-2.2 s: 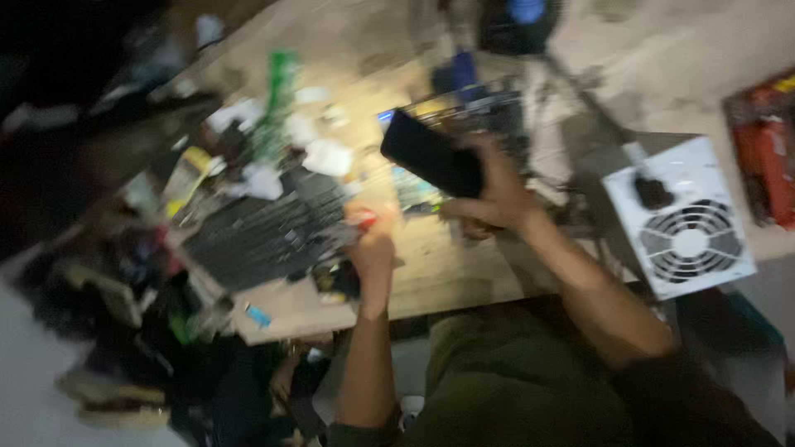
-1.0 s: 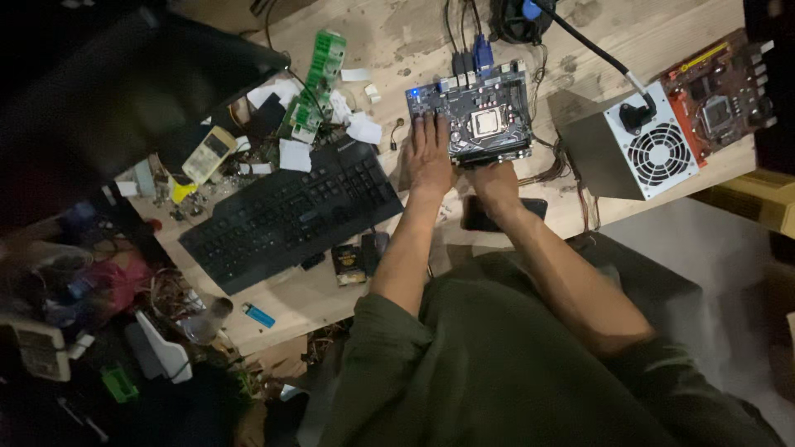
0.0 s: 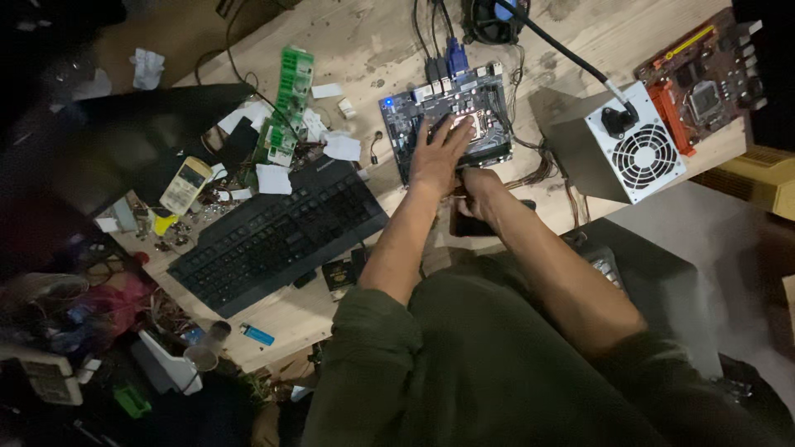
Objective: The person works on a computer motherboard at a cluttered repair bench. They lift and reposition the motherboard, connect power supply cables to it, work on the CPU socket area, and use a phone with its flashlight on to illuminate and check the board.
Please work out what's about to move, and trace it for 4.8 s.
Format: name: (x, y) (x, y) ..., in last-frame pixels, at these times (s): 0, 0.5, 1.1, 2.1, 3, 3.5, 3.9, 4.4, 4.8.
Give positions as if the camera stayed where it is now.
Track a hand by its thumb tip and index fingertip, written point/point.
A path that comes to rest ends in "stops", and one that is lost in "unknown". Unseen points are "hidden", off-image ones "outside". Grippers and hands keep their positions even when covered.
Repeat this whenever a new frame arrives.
green RAM stick: hidden hidden hidden hidden hidden (332, 190) (349, 201) stops
24-pin power cable bundle: (467, 184) (469, 182) (496, 193) (486, 198) stops
left hand: (453, 182)/(472, 128) (452, 170)/(468, 121) (450, 176)/(466, 127) (432, 161)/(468, 128) (455, 164)/(471, 124) (480, 189)/(454, 143) (465, 147)/(458, 112) (466, 132)/(466, 94) (465, 133)/(467, 92)
right hand: (456, 165)/(444, 172) (466, 163)/(469, 176) (487, 204)/(493, 202) (517, 147)/(529, 121) (484, 176)/(475, 164) (322, 195)/(335, 182) (435, 106)/(436, 84) (474, 85)/(480, 74) (486, 77)/(499, 75)

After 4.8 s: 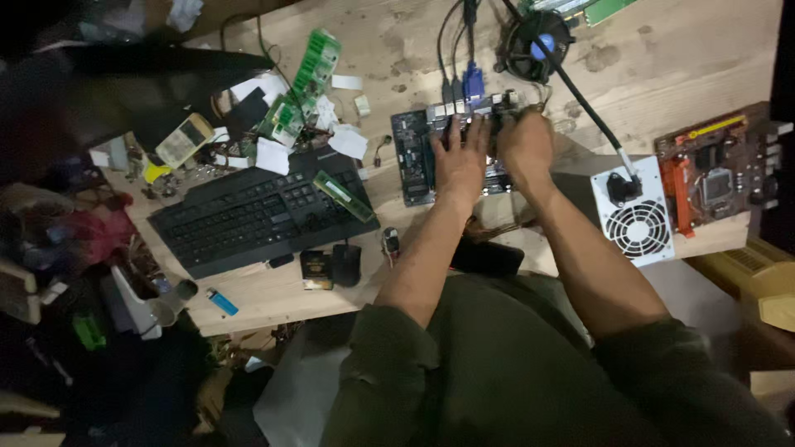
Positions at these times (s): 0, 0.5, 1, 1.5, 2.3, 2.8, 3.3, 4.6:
VGA cable with blue plug: (473, 83) (473, 83) (473, 83) (473, 83) (469, 74) (466, 71) (469, 63) (472, 61)
left hand: (473, 159)/(484, 120) (475, 158)/(484, 118) (475, 157)/(486, 119) (477, 161)/(486, 121) (476, 166)/(479, 130) (475, 166)/(477, 136) (475, 167)/(472, 138) (414, 188)/(385, 163)
right hand: (505, 111)/(519, 111) (515, 101)/(521, 102) (524, 137)/(527, 147) (526, 130)/(534, 123) (454, 51)/(467, 36) (453, 50)/(460, 21) (427, 69)/(442, 49) (486, 157)/(518, 127)

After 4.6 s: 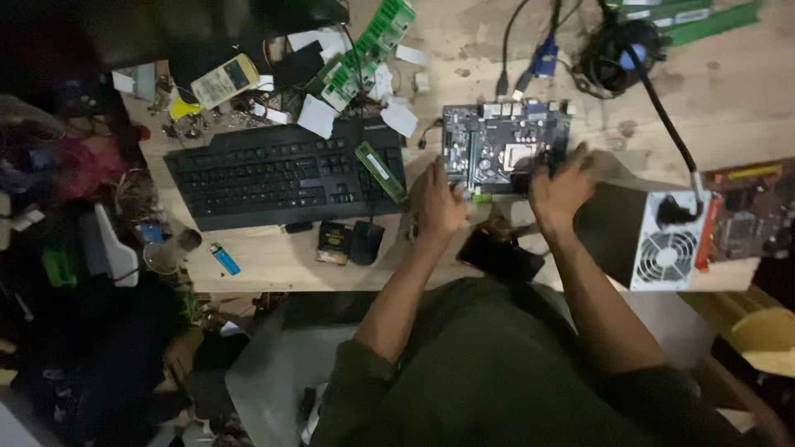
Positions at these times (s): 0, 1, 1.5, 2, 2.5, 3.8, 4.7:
dark motherboard with blue slot: (506, 149) (485, 331) (494, 374) (499, 375) (499, 362) (432, 332) (461, 342)
square silver CPU: (519, 158) (519, 342) (538, 392) (537, 385) (540, 352) hidden hidden
left hand: (461, 177)/(441, 146) (421, 385)/(452, 352) (430, 428)/(458, 403) (441, 423)/(466, 384) (458, 420)/(459, 408) (416, 373)/(425, 348) (405, 382)/(424, 341)
right hand: (539, 159)/(580, 135) (500, 415)/(508, 381) (516, 441)/(521, 413) (526, 413)/(535, 415) (591, 363)/(609, 359) (506, 317)/(497, 306) (511, 391)/(543, 368)

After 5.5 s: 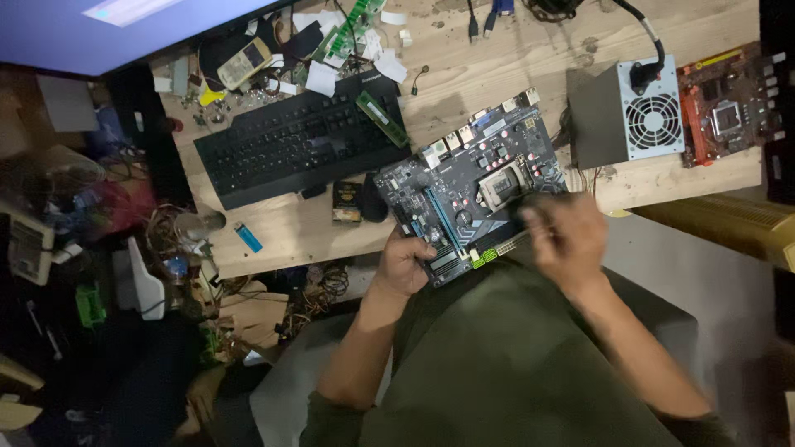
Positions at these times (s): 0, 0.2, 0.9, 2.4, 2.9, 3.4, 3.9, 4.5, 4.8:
dark motherboard with blue slot: (471, 189) (473, 195) (454, 210) (524, 237) (707, 170) (703, 130) (707, 110) stops
left hand: (429, 248)/(438, 209) (427, 249)/(441, 211) (443, 265)/(451, 223) (484, 261)/(511, 212) outside (781, 31)/outside (730, 8)/outside outside outside
right hand: (525, 208)/(532, 199) (561, 192)/(566, 183) (506, 232)/(508, 224) (648, 257)/(617, 247) (770, 204)/(758, 203) (774, 149)/(755, 152) outside outside outside

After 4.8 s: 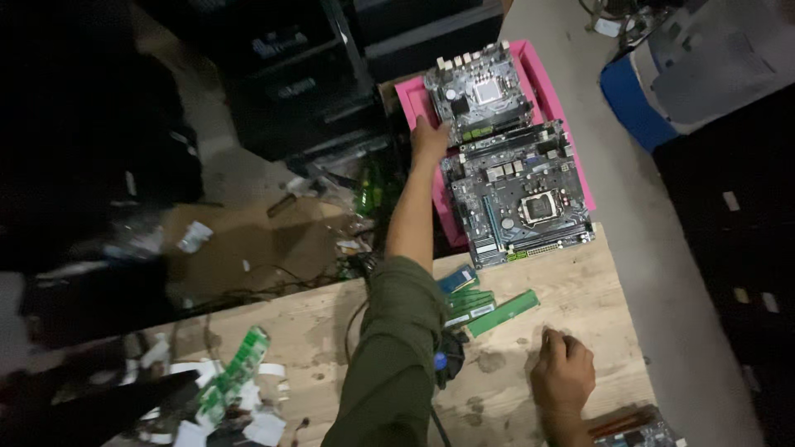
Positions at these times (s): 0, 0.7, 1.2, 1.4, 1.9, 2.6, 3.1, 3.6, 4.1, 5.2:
black and white patterned motherboard: (478, 94) (471, 77) (365, 314) outside outside hidden outside outside outside outside
white paper socket cover: (487, 91) (482, 73) (398, 346) outside outside hidden outside outside outside hidden
left hand: (455, 109)/(426, 106) (441, 83)/(443, 77) outside outside unknown
right hand: (546, 338)/(550, 331) (545, 340)/(548, 332) (549, 380)/(551, 359) outside/(572, 431) unknown

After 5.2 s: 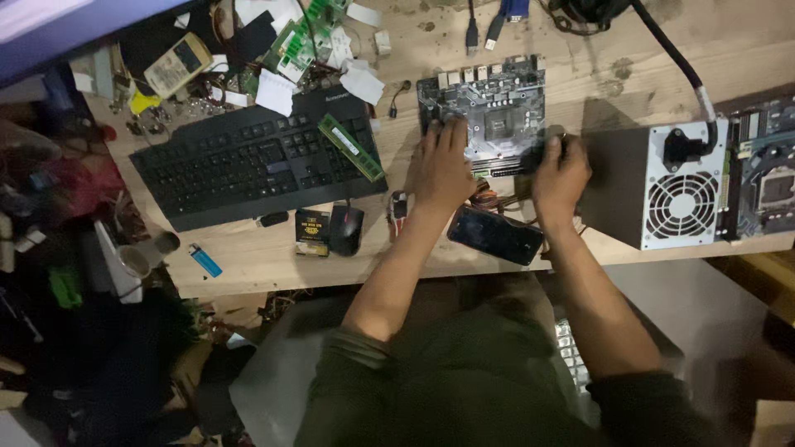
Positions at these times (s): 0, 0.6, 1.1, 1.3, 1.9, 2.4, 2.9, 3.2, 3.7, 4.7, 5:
square silver CPU: hidden hidden hidden hidden (518, 218) (519, 229) (512, 226) (495, 139) (506, 122) hidden hidden
white paper socket cover: hidden (551, 116) (524, 106) (382, 66) (363, 68) stops
left hand: (468, 170)/(461, 122) (570, 133)/(552, 100) (509, 123)/(515, 97) (377, 73)/(364, 57) (527, 239)/(517, 201) (514, 252)/(512, 208) (508, 244)/(502, 211) (493, 159)/(493, 135) (503, 142)/(501, 114) (495, 132)/(523, 122) (504, 134)/(520, 107)
right hand: (555, 137)/(559, 135) (552, 137)/(558, 137) (555, 136)/(559, 136) (554, 133)/(558, 133) (550, 219)/(522, 202) (568, 224)/(539, 207) (552, 228)/(530, 205) (556, 180)/(564, 158) (544, 166)/(554, 147) (545, 152)/(566, 127) (547, 142)/(559, 123)

